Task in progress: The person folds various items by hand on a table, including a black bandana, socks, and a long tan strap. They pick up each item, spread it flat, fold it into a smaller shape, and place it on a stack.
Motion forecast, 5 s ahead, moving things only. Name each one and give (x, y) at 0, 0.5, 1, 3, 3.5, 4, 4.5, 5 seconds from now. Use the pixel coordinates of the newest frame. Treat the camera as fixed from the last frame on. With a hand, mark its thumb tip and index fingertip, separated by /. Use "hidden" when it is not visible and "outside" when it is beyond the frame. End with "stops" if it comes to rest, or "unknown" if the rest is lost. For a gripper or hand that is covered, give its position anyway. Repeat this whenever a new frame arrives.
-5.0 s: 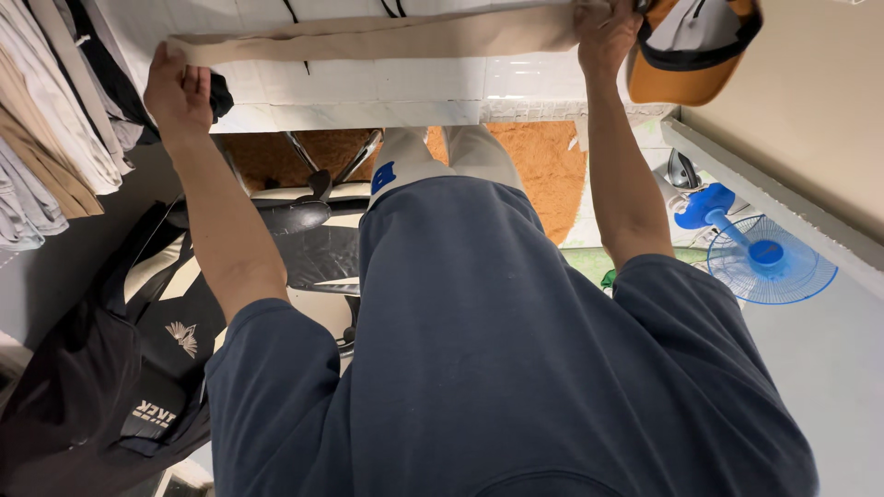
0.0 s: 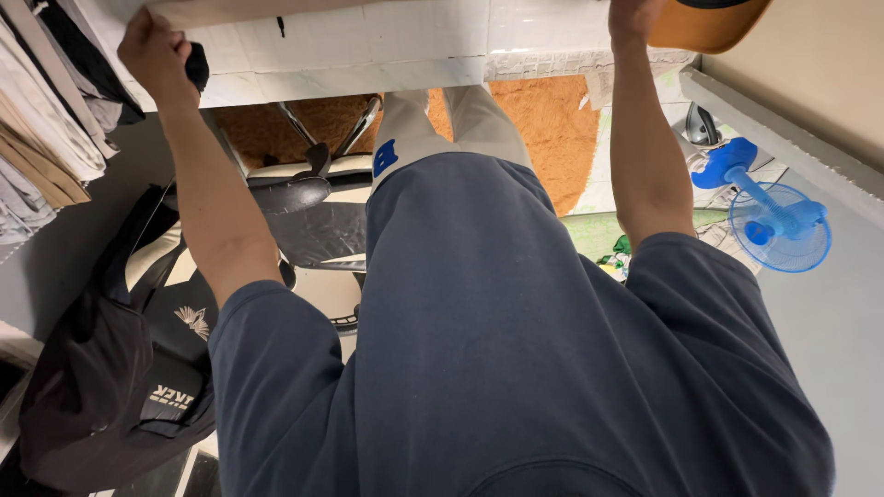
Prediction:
long tan fabric strap: (318, 4) (351, 3) (332, 8) outside outside outside outside outside
left hand: (158, 21)/(155, 3) (160, 14)/(148, 5) (171, 37)/(164, 41) outside outside outside (376, 5)/outside outside

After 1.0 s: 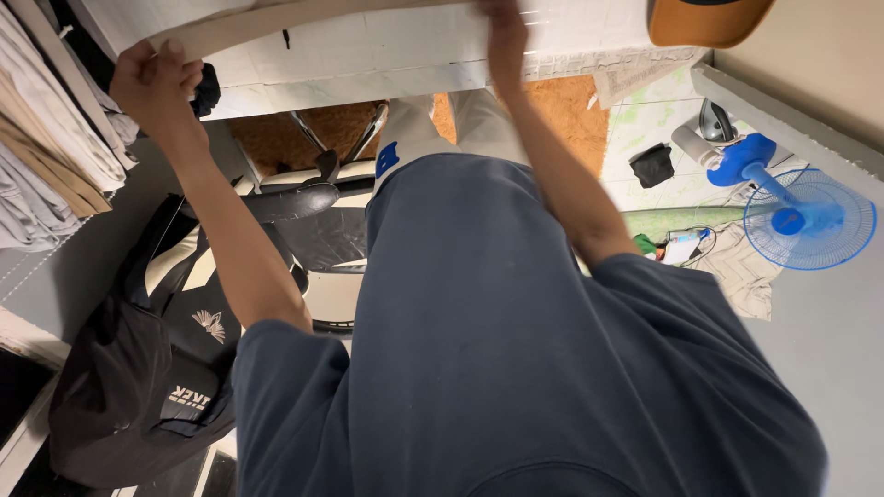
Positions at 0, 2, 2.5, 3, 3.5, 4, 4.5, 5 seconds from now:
long tan fabric strap: (325, 8) outside outside outside outside outside outside outside
left hand: (173, 41)/(167, 46) outside outside outside (368, 4)/outside outside outside outside

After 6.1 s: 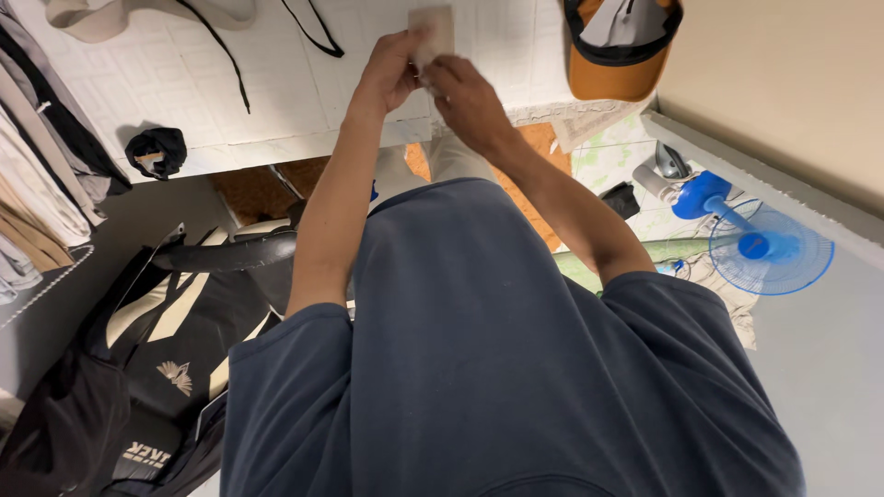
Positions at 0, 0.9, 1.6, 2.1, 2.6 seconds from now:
long tan fabric strap: (432, 36) (440, 68) (421, 90) (433, 63) (447, 14)
left hand: (427, 32)/(436, 34) (413, 46)/(434, 44) (408, 61)/(429, 62) (433, 57)/(432, 47) outside
right hand: (435, 94)/(425, 73) (461, 89)/(453, 57) (440, 91)/(437, 60) (457, 59)/(462, 54) (469, 13)/(472, 16)

